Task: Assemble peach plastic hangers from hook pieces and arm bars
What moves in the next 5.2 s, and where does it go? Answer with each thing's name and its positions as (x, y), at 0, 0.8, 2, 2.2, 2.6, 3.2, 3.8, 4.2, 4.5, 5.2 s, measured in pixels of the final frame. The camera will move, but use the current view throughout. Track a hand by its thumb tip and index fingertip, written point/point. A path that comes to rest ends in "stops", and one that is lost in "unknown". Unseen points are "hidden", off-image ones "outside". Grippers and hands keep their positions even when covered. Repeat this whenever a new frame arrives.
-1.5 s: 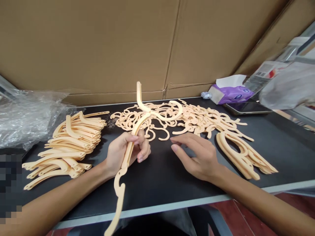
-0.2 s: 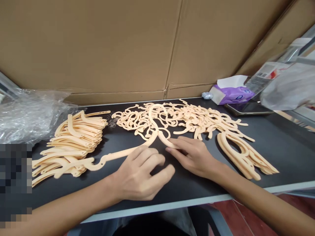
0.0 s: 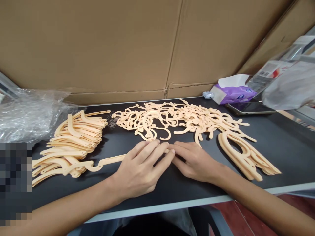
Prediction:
peach folding hanger: (148, 149) (144, 159) (137, 159) (138, 159) (135, 160) (134, 158) (131, 158) stops
peach hanger end piece: hidden hidden hidden (186, 130) (182, 132) (186, 138) (184, 147) (185, 150) (186, 150) hidden
left hand: (158, 164)/(172, 153) (158, 159)/(166, 154) (157, 158)/(156, 158) (157, 158)/(156, 158) (153, 158)/(161, 151) (151, 156)/(155, 155) (151, 156)/(154, 162) stops
right hand: (171, 153)/(163, 152) (190, 131)/(184, 126) (180, 134)/(180, 134) (181, 133)/(180, 134) (186, 130)/(180, 130) (181, 136)/(176, 139) (174, 147)/(175, 152) (174, 150)/(177, 155) (174, 151)/(178, 158) (176, 150)/(175, 153)

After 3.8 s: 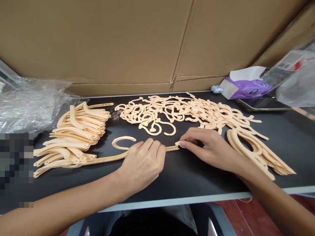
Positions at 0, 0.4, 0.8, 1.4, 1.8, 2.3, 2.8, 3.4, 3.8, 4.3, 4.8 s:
peach folding hanger: (135, 152) (134, 153) (135, 153) (135, 154) (135, 154) (135, 154) (139, 133) (143, 119) (140, 118) (136, 116) (153, 124)
peach hanger end piece: (191, 142) (193, 146) (193, 146) hidden hidden hidden (209, 134) (209, 133) (207, 133) (202, 105) (181, 136)
left hand: (155, 150)/(159, 156) (156, 151)/(160, 156) (156, 151)/(160, 156) (155, 152)/(159, 156) (154, 152)/(159, 159) (159, 152)/(162, 154) (165, 157)/(174, 154) (164, 133)/(164, 130) (157, 124)/(161, 125) (154, 122)/(160, 124) (165, 134)/(170, 142)
right hand: (181, 142)/(181, 147) (181, 145)/(183, 151) (180, 146)/(184, 153) (182, 145)/(180, 148) (183, 145)/(181, 149) (183, 142)/(180, 145) (193, 130)/(188, 133) (193, 128)/(190, 131) (192, 127)/(190, 128) (188, 131)/(187, 122) (177, 141)/(175, 131)

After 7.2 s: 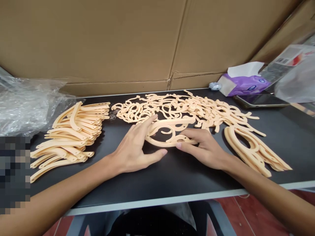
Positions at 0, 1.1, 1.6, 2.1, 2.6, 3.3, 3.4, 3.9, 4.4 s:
peach folding hanger: (167, 131) (172, 136) (172, 135) (172, 135) (170, 137) (170, 138) (170, 140) (170, 137) (166, 135)
peach hanger end piece: (178, 139) (177, 144) (178, 146) (180, 148) (179, 153) (181, 155) (181, 156) (181, 144) (176, 140)
left hand: (163, 151)/(159, 118) (161, 151)/(164, 123) (160, 151)/(163, 122) (162, 144)/(164, 130) (164, 139)/(157, 143) (166, 151)/(161, 127) (168, 160)/(163, 126) (168, 158)/(162, 129) (165, 151)/(159, 123)
right hand: (176, 143)/(189, 149) (174, 139)/(171, 142) (173, 140)/(173, 138) (174, 139)/(172, 137) (170, 141)/(172, 143) (172, 140)/(174, 140) (172, 139)/(174, 139) (174, 140)/(174, 137) (177, 137)/(175, 121)

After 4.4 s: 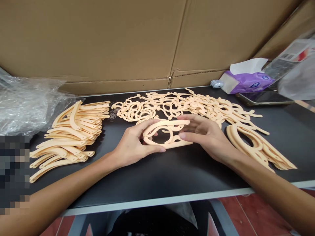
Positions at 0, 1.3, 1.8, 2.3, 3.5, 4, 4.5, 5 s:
peach folding hanger: (166, 134) (165, 140) (253, 142) (261, 146) stops
peach hanger end piece: (177, 139) (175, 147) hidden hidden hidden hidden hidden hidden
peach hanger arm bar: hidden hidden hidden hidden hidden (61, 143) (63, 140) (147, 136)
left hand: (165, 151)/(160, 122) (164, 156)/(164, 128) (163, 148)/(167, 135) (163, 148)/(167, 137) (86, 170)/(96, 157) (76, 143)/(81, 140) (74, 138)/(81, 136) (157, 142)/(164, 140)
right hand: (178, 136)/(176, 120) (172, 154)/(171, 129) (250, 154)/(257, 141) (257, 152)/(270, 150) (243, 145)/(259, 123) (163, 137)/(159, 134) (165, 136)/(162, 135) (163, 143)/(159, 138)

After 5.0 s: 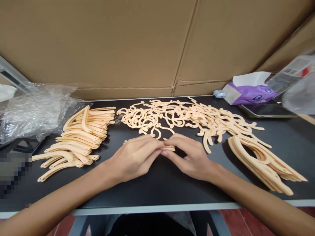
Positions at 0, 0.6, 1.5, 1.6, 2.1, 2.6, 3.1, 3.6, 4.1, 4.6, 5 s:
peach hanger arm bar: (150, 144) (170, 138) (185, 133) (183, 136) (184, 139) (181, 143) (185, 133) (187, 133) (183, 138) (182, 142) (182, 145)
peach hanger hook: hidden (151, 133) (147, 139) (146, 140) (131, 126) (137, 111) (147, 114) (164, 135) (141, 127) (138, 133) (143, 151)
peach hanger hook: hidden hidden hidden hidden (141, 144) (149, 140) stops
left hand: (158, 151)/(165, 149) (154, 153)/(153, 149) (145, 140)/(147, 139) (144, 137)/(147, 136) (119, 112)/(123, 116) (127, 114)/(127, 116) (141, 126)/(143, 123) (154, 150)/(157, 140) (150, 144)/(148, 140) (151, 147)/(151, 146) (152, 154)/(156, 157)
right hand: (164, 152)/(161, 147) (172, 140)/(172, 135) (173, 134)/(170, 134) (171, 136)/(167, 136) (170, 138)/(164, 139) (168, 141)/(163, 143) (172, 134)/(170, 131) (172, 135)/(169, 130) (165, 143)/(166, 142) (165, 147)/(165, 148) (167, 150)/(166, 153)

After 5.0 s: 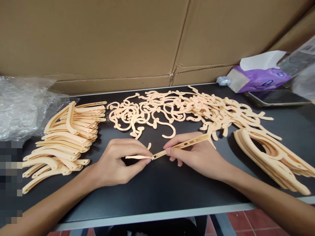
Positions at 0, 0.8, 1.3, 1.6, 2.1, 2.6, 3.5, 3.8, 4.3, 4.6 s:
peach hanger arm bar: (183, 145) (187, 155) (188, 159) (187, 163) (195, 134) (199, 126) (155, 140) (131, 141) (118, 139) (126, 146)
peach hanger hook: (138, 157) (143, 164) (145, 166) (144, 164) (140, 143) (146, 122) (115, 126) (97, 114) (117, 131) (158, 149)
peach hanger hook: (143, 140) (143, 140) (143, 140) (143, 140) (143, 140) (148, 146) (153, 156) (153, 156) (153, 156) hidden
left hand: (149, 157)/(153, 161) (151, 164)/(158, 168) (149, 162)/(159, 168) (147, 160)/(157, 164) (148, 150)/(150, 141) (149, 160)/(155, 158) (141, 150)/(150, 145) (128, 144)/(132, 142) (135, 147)/(143, 140) (142, 152)/(152, 145)
right hand: (167, 151)/(165, 154) (169, 155)/(162, 160) (170, 155)/(165, 161) (168, 158)/(164, 167) (174, 137)/(175, 140) (179, 127)/(181, 128) (162, 146)/(161, 141) (161, 153)/(164, 148) (153, 176)/(145, 164) (159, 158)/(151, 153)

